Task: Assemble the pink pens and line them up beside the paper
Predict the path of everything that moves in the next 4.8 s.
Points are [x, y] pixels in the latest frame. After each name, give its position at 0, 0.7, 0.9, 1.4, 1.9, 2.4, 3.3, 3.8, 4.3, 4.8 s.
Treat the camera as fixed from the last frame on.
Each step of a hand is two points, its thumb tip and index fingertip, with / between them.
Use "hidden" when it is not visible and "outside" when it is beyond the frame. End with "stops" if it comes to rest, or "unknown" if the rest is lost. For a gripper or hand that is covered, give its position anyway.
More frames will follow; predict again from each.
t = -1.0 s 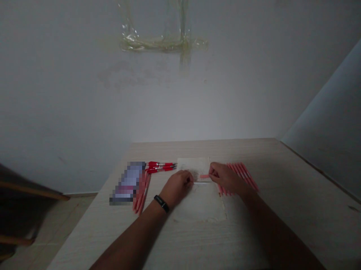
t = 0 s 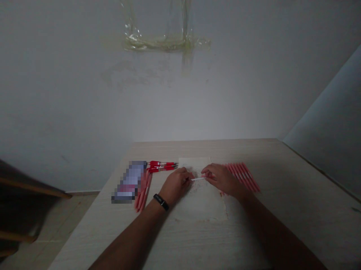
pink pen: [206, 175] [208, 176] [207, 176] [211, 169] [211, 170] [200, 179] [197, 178] [206, 172] [208, 171] [209, 170]
white pen refill: [198, 178] [196, 176] [197, 175] [195, 173] [195, 174] hidden hidden hidden hidden [196, 166]
left hand: [189, 181]/[194, 181] [188, 180]/[192, 178] [187, 179]/[192, 177] [186, 178]/[189, 176] [186, 179]/[190, 177] [192, 182]/[196, 177] [196, 180]/[196, 173] [191, 175]/[189, 172] stops
right hand: [207, 178]/[203, 175] [210, 177]/[209, 174] [210, 176]/[210, 176] [213, 169]/[213, 170] [211, 171]/[211, 172] [202, 180]/[202, 180] [202, 180]/[201, 178] [205, 174]/[204, 174] [207, 173]/[206, 172] [211, 171]/[208, 171]

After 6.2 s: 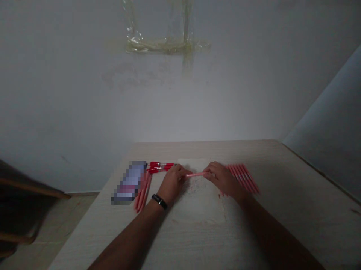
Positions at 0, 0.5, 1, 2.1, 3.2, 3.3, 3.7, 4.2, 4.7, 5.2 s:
pink pen: [197, 175] [197, 176] [196, 176] [185, 172] [188, 176] stops
left hand: [186, 177]/[193, 175] [187, 177]/[193, 176] [186, 178]/[194, 176] [194, 178]/[191, 176] [197, 180]/[191, 178] stops

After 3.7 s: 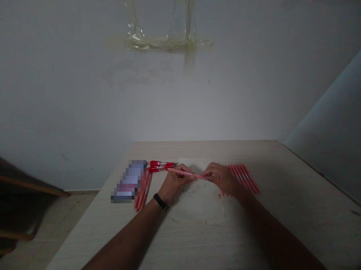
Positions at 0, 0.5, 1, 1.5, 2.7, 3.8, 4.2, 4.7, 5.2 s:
pink pen: [188, 174] [187, 173] [188, 174] [187, 175] [197, 167] [208, 168] [212, 165] [210, 161] [204, 165]
left hand: [196, 178]/[191, 176] [196, 177]/[191, 175] [196, 179]/[191, 176] [197, 179]/[192, 176] [191, 171]/[188, 171] [192, 193]/[195, 185] [192, 192]/[195, 185] [193, 193]/[197, 180] [197, 179]/[199, 170]
right hand: [204, 178]/[202, 178] [205, 177]/[202, 176] [204, 179]/[203, 179] [204, 180]/[203, 179] [210, 168]/[208, 168] [208, 167]/[207, 170] [213, 163]/[213, 168] [213, 163]/[215, 163] [209, 166]/[210, 167]

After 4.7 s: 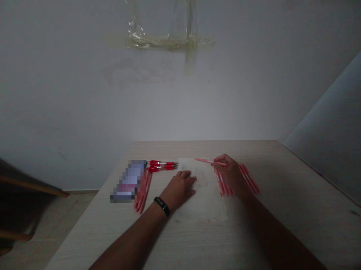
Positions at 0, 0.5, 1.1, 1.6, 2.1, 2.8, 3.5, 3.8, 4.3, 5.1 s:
pink pen: [211, 161] [205, 166] [192, 168] [192, 169] [192, 171] [200, 184] [255, 169] [257, 178] stops
left hand: [193, 193]/[197, 180] [198, 179]/[199, 170] [186, 166]/[188, 165] [185, 165]/[188, 165] [191, 169]/[192, 170] [199, 178]/[199, 171] [194, 182]/[196, 179] stops
right hand: [213, 163]/[215, 163] [210, 167]/[210, 167] [208, 173]/[205, 172] [207, 174]/[204, 173] [204, 178]/[204, 178] [198, 185]/[199, 183] [255, 168]/[256, 170] [255, 175]/[256, 177] stops

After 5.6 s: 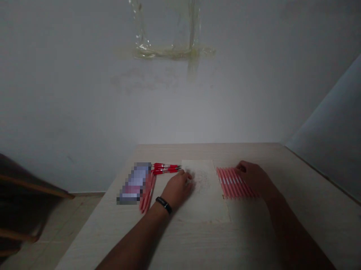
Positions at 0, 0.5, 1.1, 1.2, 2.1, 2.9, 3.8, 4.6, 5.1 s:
pink pen: hidden hidden hidden [155, 181] [199, 179] [199, 174] [199, 178] stops
left hand: [191, 184]/[192, 181] [173, 179]/[169, 170] [164, 181]/[165, 174] [163, 182]/[165, 177] [197, 182]/[199, 178] [194, 179]/[192, 179] [196, 179]/[196, 182] [196, 179]/[196, 178] [195, 179]/[196, 178]
right hand: [237, 169]/[239, 173] [210, 172]/[211, 174] [212, 173]/[212, 176] [211, 173]/[212, 176] [200, 180]/[201, 183] [207, 174]/[207, 175] [203, 179]/[203, 180] [203, 179]/[204, 180] [202, 182]/[203, 177]

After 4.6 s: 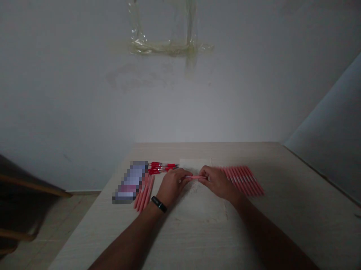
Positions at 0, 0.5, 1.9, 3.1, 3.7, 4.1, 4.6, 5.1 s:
pink pen: [195, 178] [196, 177] [208, 174] [207, 175] [202, 178] [203, 175] [213, 167] [208, 176]
white pen refill: hidden hidden [198, 171] [197, 171] [196, 181] [197, 179] [197, 173] [196, 175]
left hand: [192, 178]/[193, 177] [192, 178]/[193, 177] [187, 177]/[189, 176] [191, 179]/[192, 169] [195, 185]/[197, 182] [193, 183]/[194, 184] [190, 179]/[190, 180] [189, 180]/[190, 181]
right hand: [199, 178]/[201, 179] [199, 181]/[200, 176] [210, 178]/[202, 175] [208, 179]/[201, 176] [204, 179]/[200, 180] [206, 176]/[202, 176] [213, 170]/[210, 168] [206, 178]/[205, 177]

